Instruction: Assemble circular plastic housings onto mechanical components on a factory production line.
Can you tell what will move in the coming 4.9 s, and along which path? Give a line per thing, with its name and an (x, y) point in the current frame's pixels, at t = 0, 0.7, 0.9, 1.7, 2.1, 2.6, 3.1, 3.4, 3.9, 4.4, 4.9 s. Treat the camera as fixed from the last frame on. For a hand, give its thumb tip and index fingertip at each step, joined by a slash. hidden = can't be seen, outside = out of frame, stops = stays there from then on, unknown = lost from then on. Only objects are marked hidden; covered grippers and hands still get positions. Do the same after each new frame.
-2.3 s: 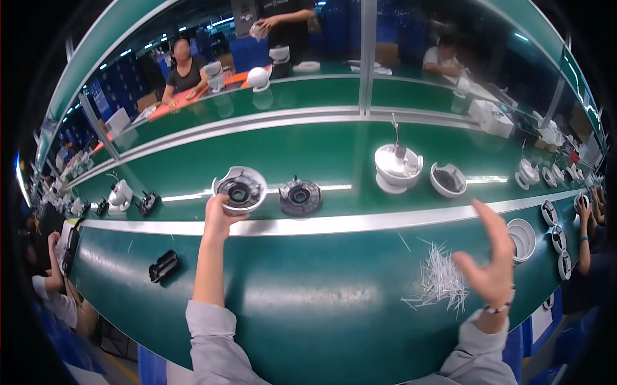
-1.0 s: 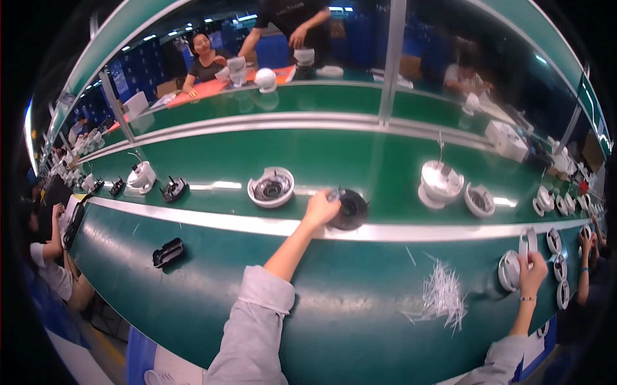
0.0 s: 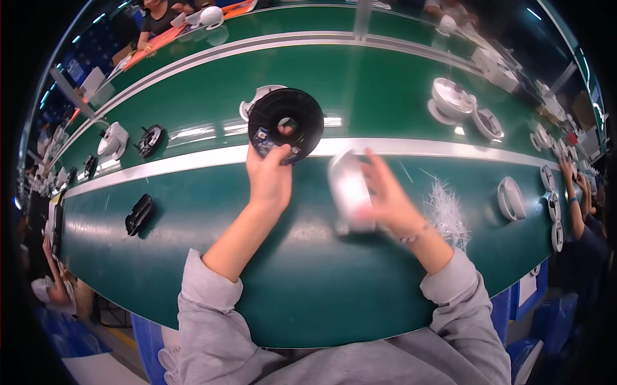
black disc with circuit board: (286, 125) (306, 176) (294, 170) (268, 181) (251, 191) (201, 175) (205, 209) (201, 203) (189, 205) (181, 207) (158, 204)
white plastic ring housing: (351, 193) (322, 172) (330, 154) (274, 177) (244, 192) (262, 166) (207, 189) (196, 194) (182, 204) (175, 204) (159, 198)
left hand: (292, 146)/(280, 123) (268, 140)/(320, 140) (266, 139)/(313, 139) (229, 153)/(282, 147) (203, 157)/(269, 153) (177, 170)/(216, 131) (171, 181)/(233, 158) (172, 162)/(221, 163) (167, 169)/(204, 168) (163, 172)/(194, 172) (138, 172)/(169, 170)
right hand: (367, 204)/(356, 162) (323, 218)/(336, 121) (322, 200)/(345, 118) (267, 224)/(306, 126) (248, 238)/(271, 132) (270, 147)/(260, 134) (203, 237)/(240, 136) (195, 241)/(224, 144) (186, 247)/(200, 157) (172, 243)/(188, 158) (154, 231)/(172, 156)

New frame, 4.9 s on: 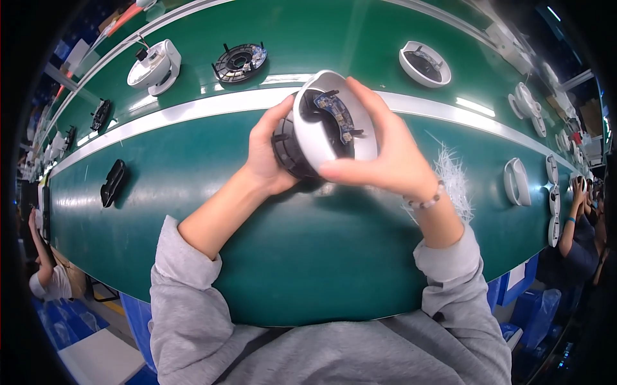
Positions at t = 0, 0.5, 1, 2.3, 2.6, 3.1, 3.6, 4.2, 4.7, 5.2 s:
black disc with circuit board: (312, 137) (293, 139) (274, 138) (186, 119) (133, 121) (135, 92) (138, 74) stops
white plastic ring housing: (335, 127) (305, 134) (274, 136) (183, 116) (132, 121) (135, 93) (138, 74) stops
black disc with circuit board: (240, 63) (240, 63) (240, 63) (240, 63) (240, 63) (240, 63) (240, 63) (207, 94) (146, 138) (139, 121)
white plastic ring housing: (519, 181) (519, 181) (519, 181) (519, 181) (519, 181) (484, 185) (392, 158) (272, 187) (189, 183) (189, 183)
left hand: (280, 90)/(332, 96) (252, 94)/(305, 99) (209, 97)/(285, 98) (137, 116)/(176, 96) (111, 126)/(125, 116) (115, 98)/(125, 92) (244, 55)/(245, 20) (194, 95)/(197, 83) (137, 141)/(143, 123) (132, 125)/(137, 115)
right hand: (326, 171)/(352, 80) (293, 180)/(322, 82) (254, 187)/(291, 83) (148, 165)/(198, 82) (314, 148)/(339, 95) (482, 191)/(488, 191) (341, 191)/(344, 184) (232, 242)/(229, 237) (305, 279)/(319, 266) (351, 307)/(377, 317)

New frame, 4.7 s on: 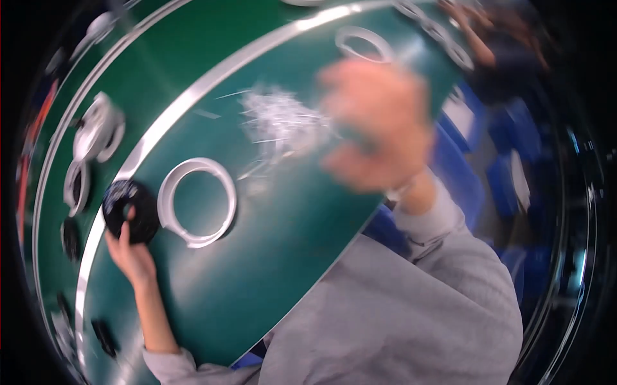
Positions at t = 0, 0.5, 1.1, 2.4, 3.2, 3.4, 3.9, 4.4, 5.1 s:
black disc with circuit board: (130, 211) (114, 211) (107, 213) (142, 203) (133, 211) (134, 220) (144, 235) (135, 252) (129, 277)
white plastic ring housing: (197, 202) (197, 202) (197, 202) (197, 202) (184, 199) (169, 202) (147, 183) (116, 218) (122, 266)
black bag with strap: hidden (395, 218) (392, 221) (407, 210) hidden hidden hidden hidden hidden
left hand: (124, 220)/(118, 204) (108, 220)/(106, 211) (102, 225)/(102, 218) (126, 218)/(124, 203) (150, 235)/(122, 204) (142, 235)/(122, 213) (149, 264)/(125, 252) (125, 260)/(134, 230) (111, 280)/(119, 248)
right hand: (356, 137)/(361, 98) (386, 221)/(410, 215) (405, 236)/(408, 240) (450, 131)/(450, 127) (222, 221)/(164, 171) (204, 226)/(155, 161) (151, 213)/(155, 149) (120, 241)/(120, 178) (148, 292)/(112, 220)

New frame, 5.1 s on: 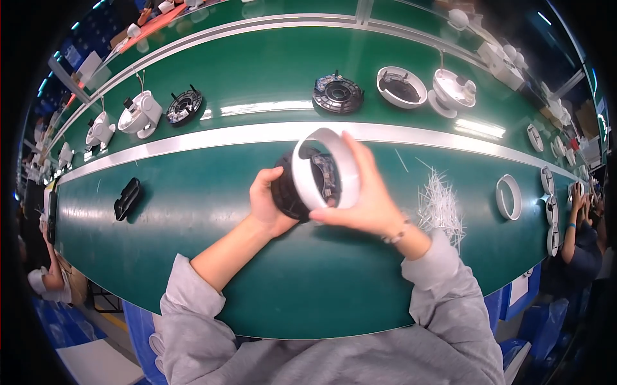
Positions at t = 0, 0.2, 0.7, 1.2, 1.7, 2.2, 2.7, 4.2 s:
black disc with circuit board: (304, 185) (296, 180) (270, 185) (256, 191) (222, 189) (199, 185) (260, 114) (256, 82)
white plastic ring housing: (326, 171) (305, 177) (281, 183) (255, 188) (220, 189) (198, 184) (261, 112) (257, 81)
black disc with circuit board: (337, 94) (337, 94) (337, 94) (337, 94) (337, 94) (337, 94) (337, 94) (199, 135)
white plastic ring housing: (508, 197) (508, 197) (508, 197) (508, 197) (508, 197) (508, 197) (508, 197) (284, 147)
left hand: (277, 166)/(314, 153) (269, 161)/(304, 152) (238, 168)/(283, 156) (204, 173)/(271, 161) (168, 198)/(227, 142) (165, 197)/(207, 133) (222, 96)/(251, 89) (205, 155)/(200, 128)
right hand: (316, 216)/(350, 131) (292, 220)/(335, 140) (269, 231)/(310, 142) (241, 235)/(280, 139) (209, 236)/(250, 139) (189, 232)/(231, 133) (265, 168)/(333, 92) (218, 158)/(246, 124)

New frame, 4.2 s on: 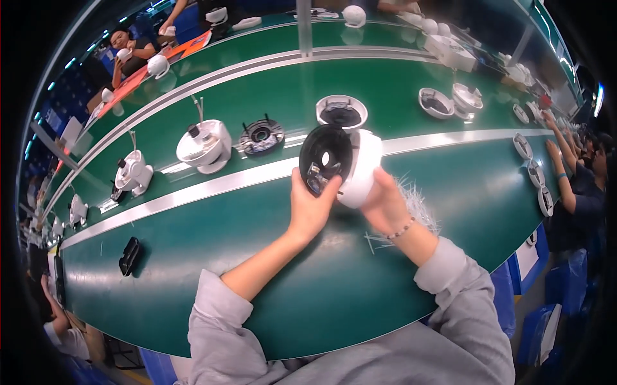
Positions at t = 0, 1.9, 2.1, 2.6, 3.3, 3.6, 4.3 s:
black disc with circuit board: (325, 160) (214, 226) (211, 226) (198, 232) (189, 236) (188, 233) (178, 222)
white plastic ring housing: (359, 168) (212, 224) (210, 226) (200, 230) (191, 232) (190, 237) (179, 223)
left hand: (339, 175)/(318, 155) (186, 214)/(216, 199) (178, 218)/(202, 194) (156, 228)/(204, 208) (151, 232)/(185, 219) (157, 235)/(181, 222) (136, 216)/(148, 216)
right hand: (375, 172)/(359, 150) (206, 256)/(241, 189) (210, 260)/(229, 187) (187, 264)/(204, 191) (162, 257)/(171, 207) (159, 247)/(170, 202) (160, 208)/(175, 216)

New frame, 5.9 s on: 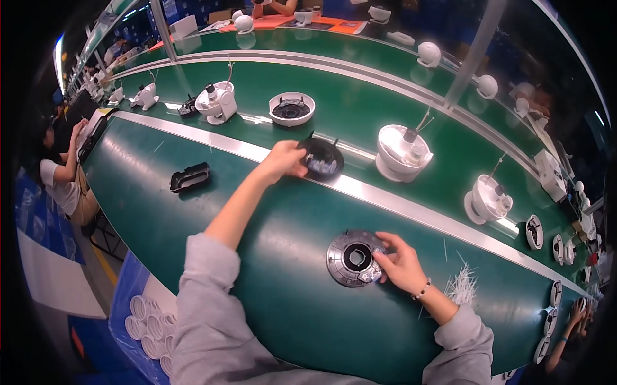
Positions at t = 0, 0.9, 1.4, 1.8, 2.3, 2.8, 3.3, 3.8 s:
black disc with circuit board: (291, 109) (301, 116) (317, 163) (296, 176) (272, 175) (250, 158) (290, 140) (335, 117)
white plastic ring housing: (291, 110) (301, 115) (317, 162) (295, 173) (271, 172) (250, 158) (290, 139) (335, 117)
black disc with circuit board: (355, 258) (274, 246) stops
black disc with circuit board: (320, 160) (196, 173) stops
left hand: (305, 151)/(307, 152) (287, 113)/(287, 107) (279, 126)/(319, 133) (265, 134)/(312, 144) (246, 134)/(293, 143) (216, 141)/(261, 126) (272, 109)/(288, 118) (294, 95)/(291, 95)
right hand: (377, 256)/(378, 236) (363, 174)/(380, 154) (372, 151)/(360, 131) (274, 204)/(322, 125) (250, 204)/(292, 131) (222, 187)/(272, 119) (248, 155)/(297, 97) (225, 107)/(258, 51)

